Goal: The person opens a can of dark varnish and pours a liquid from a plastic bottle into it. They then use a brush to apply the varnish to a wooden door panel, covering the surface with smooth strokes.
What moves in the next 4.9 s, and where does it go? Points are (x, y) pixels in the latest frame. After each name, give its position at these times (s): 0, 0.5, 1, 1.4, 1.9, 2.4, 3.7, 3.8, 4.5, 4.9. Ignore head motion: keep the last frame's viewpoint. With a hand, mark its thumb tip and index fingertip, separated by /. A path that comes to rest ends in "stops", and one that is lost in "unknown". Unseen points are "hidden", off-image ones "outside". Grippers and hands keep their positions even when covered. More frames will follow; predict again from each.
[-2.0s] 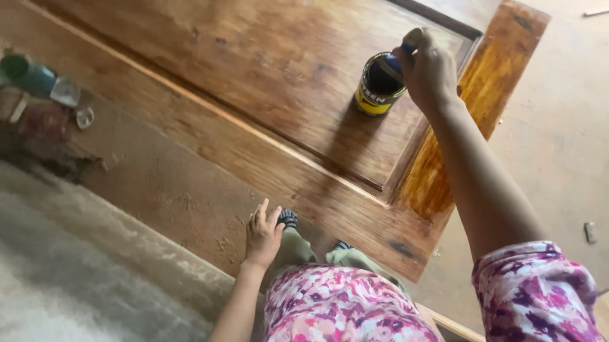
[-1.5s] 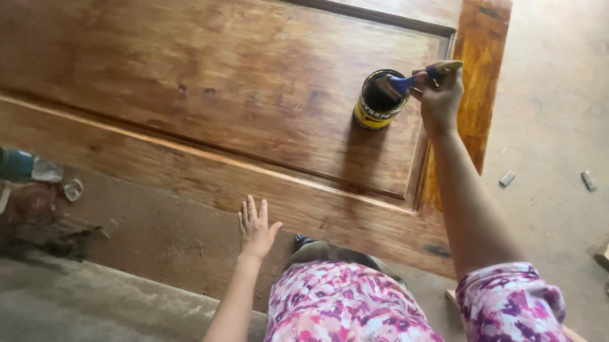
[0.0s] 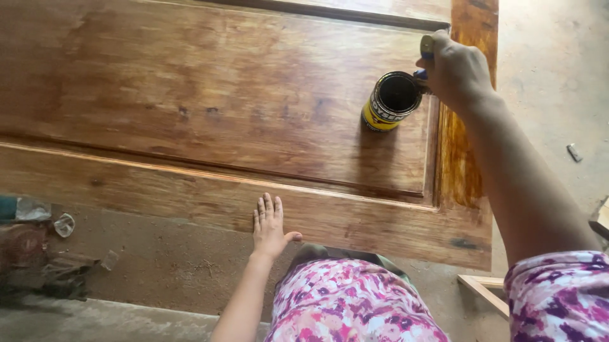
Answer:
paintbrush with blue and yellow handle: (423, 68) (441, 70) (549, 118) (554, 196) (513, 173) (501, 193) (477, 170) (475, 148) (466, 126) (454, 67)
left hand: (302, 237)/(274, 196) (301, 236)/(273, 195) (296, 239)/(271, 193) (295, 237)/(271, 191) (294, 238)/(272, 190) (293, 237)/(272, 190) (294, 237)/(273, 189) (294, 237)/(273, 188) (291, 240)/(270, 191) (287, 244)/(268, 194)
right hand: (419, 55)/(431, 50) (451, 48)/(468, 42) (576, 124)/(563, 124) (578, 188)/(568, 190) (513, 167)/(520, 164) (502, 197)/(514, 193) (481, 173)/(485, 164) (479, 148)/(485, 139) (469, 128)/(471, 121) (453, 62)/(463, 56)

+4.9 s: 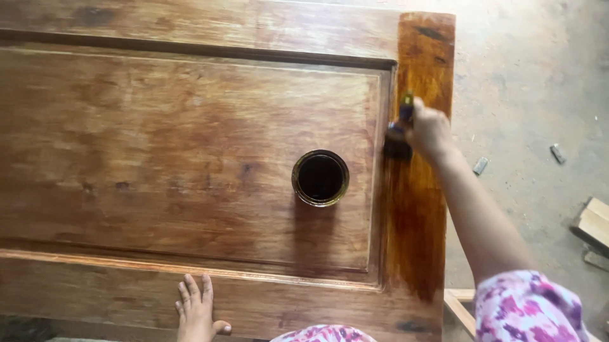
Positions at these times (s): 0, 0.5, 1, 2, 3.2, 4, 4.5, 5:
paintbrush with blue and yellow handle: (402, 125) (389, 132) (388, 136) (404, 63) (404, 195) (398, 50) (393, 123) (397, 253)
left hand: (229, 328)/(204, 272) (229, 278)/(190, 252) (230, 252)/(194, 215) (231, 252)/(193, 215) (231, 250)/(195, 212) stops
right hand: (400, 119)/(411, 112) (387, 131)/(388, 137) (384, 128)/(395, 119) (400, 58)/(417, 48) (402, 187)/(409, 188) (395, 51)/(402, 48) (392, 113)/(399, 112) (395, 247)/(401, 245)

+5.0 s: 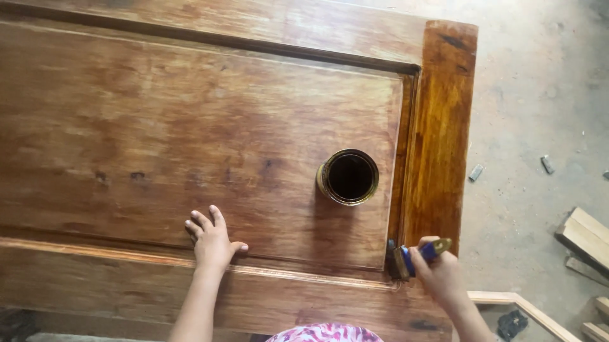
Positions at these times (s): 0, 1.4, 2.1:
paintbrush with blue and yellow handle: (415, 256) (448, 81) (421, 231)
right hand: (413, 251)/(418, 249) (450, 72)/(459, 74) (424, 224)/(427, 223)

